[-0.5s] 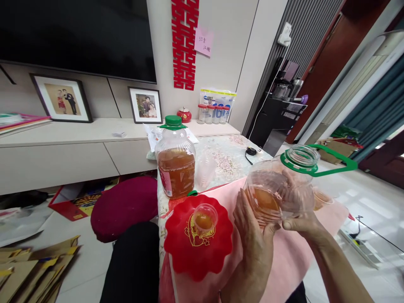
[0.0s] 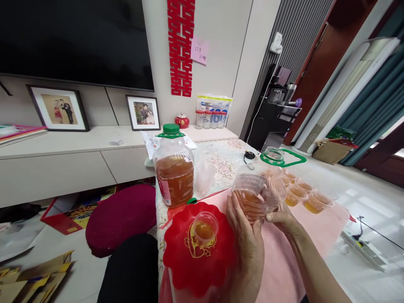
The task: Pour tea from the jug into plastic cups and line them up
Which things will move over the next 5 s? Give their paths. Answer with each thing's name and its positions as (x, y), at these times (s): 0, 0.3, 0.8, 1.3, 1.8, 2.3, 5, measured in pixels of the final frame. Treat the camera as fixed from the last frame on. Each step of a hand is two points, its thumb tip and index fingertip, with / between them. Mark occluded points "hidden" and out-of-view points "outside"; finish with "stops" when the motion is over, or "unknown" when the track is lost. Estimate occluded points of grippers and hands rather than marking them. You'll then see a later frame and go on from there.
clear plastic cup: (205, 228) (205, 228) (205, 228) (205, 228) (206, 227) (212, 235) (311, 211)
left hand: (253, 230)/(248, 201) (251, 217)/(233, 195) (251, 223)/(236, 200) (225, 236)/(204, 202) (217, 233)/(196, 207) (220, 242)/(204, 210) unknown
right hand: (261, 216)/(250, 189) (267, 207)/(255, 183) (289, 218)/(296, 196) (252, 245)/(248, 235) (216, 220)/(218, 228) (223, 224)/(225, 239) (325, 209)/(318, 208)

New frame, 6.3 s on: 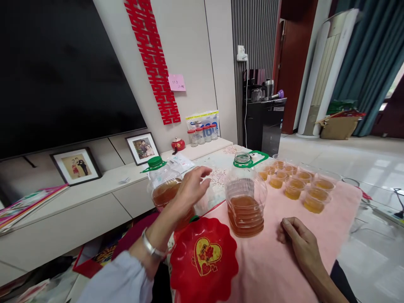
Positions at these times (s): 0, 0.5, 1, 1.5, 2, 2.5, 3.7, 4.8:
left hand: (206, 180)/(211, 172) (206, 173)/(203, 172) (210, 177)/(206, 175) (209, 183)/(208, 180) (211, 189)/(210, 188) (213, 193)/(210, 190) (208, 181)/(211, 184) (196, 180)/(198, 179)

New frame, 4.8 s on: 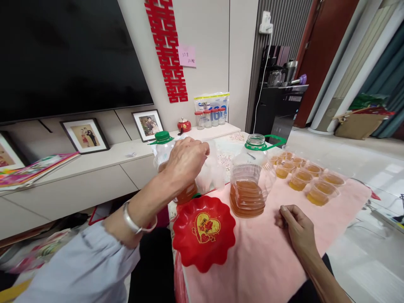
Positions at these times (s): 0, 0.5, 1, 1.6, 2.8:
open clear plastic tea jug with green handle: (251, 179) (251, 179) (251, 179) (251, 178) (259, 177)
clear plastic cup: (210, 154) (203, 210) (204, 217) stops
left hand: (203, 158)/(205, 158) (197, 214)/(199, 221) (190, 225)/(202, 210) (262, 212)/(227, 187) (258, 207)/(232, 185)
right hand: (281, 205)/(280, 214) (281, 206)/(279, 210) (281, 205)/(280, 212) (283, 206)/(281, 213) (264, 202)/(257, 175)

